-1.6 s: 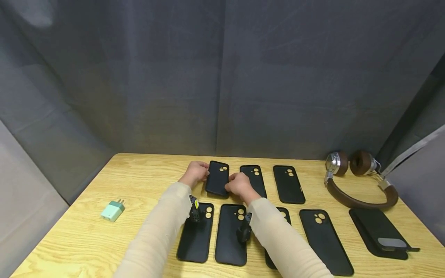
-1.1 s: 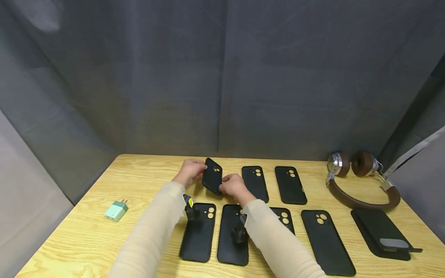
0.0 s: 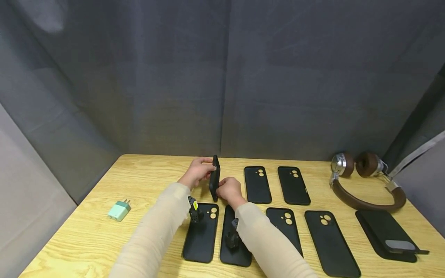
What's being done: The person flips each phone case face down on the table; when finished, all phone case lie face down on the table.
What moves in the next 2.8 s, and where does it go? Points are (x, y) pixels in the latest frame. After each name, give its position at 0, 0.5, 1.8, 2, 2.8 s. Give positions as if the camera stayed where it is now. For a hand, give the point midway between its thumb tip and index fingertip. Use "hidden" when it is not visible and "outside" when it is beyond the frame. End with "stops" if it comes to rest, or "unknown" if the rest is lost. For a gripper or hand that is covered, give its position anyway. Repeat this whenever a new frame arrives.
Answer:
black phone case: (215, 178) (217, 178) (220, 168) (218, 167) (216, 167)
right hand: (225, 189) (225, 176) (226, 170) (226, 168) (232, 171)

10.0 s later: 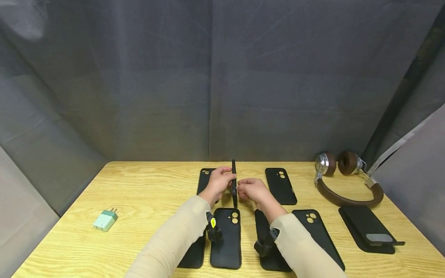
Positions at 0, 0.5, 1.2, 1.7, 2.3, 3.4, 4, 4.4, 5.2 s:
black phone case: (234, 184) (234, 184) (236, 182) (237, 172) (242, 172) (244, 184) stops
left hand: (240, 171) (241, 171) (242, 168) (238, 174) (240, 175) (242, 182) (241, 186) (240, 188) (255, 179)
right hand: (244, 184) (240, 185) (242, 183) (246, 175) (257, 177) (261, 192) (259, 194) (259, 194) (278, 182)

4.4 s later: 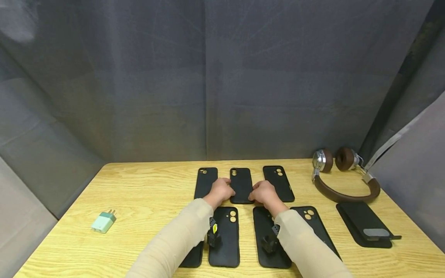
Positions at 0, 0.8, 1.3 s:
left hand: (238, 187) (252, 177) (269, 184)
right hand: (257, 193) (275, 180) (291, 178)

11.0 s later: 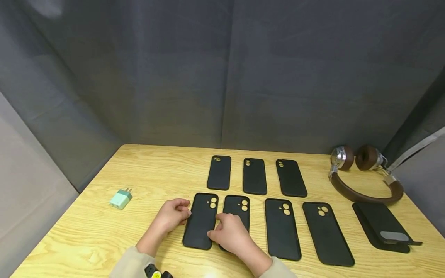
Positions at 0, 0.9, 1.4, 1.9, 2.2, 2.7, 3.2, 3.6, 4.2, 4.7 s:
black phone case: (201, 221) (200, 220) (197, 218) (193, 215) (195, 215) (202, 219) (198, 219) (199, 220) (201, 218) (200, 215)
left hand: (198, 206) (200, 206) (197, 202) (197, 198) (201, 197) (204, 201) (205, 201) (208, 202) (206, 203) (206, 209)
right hand: (219, 223) (219, 227) (216, 226) (211, 223) (211, 222) (208, 217) (199, 219) (198, 222) (203, 219) (203, 215)

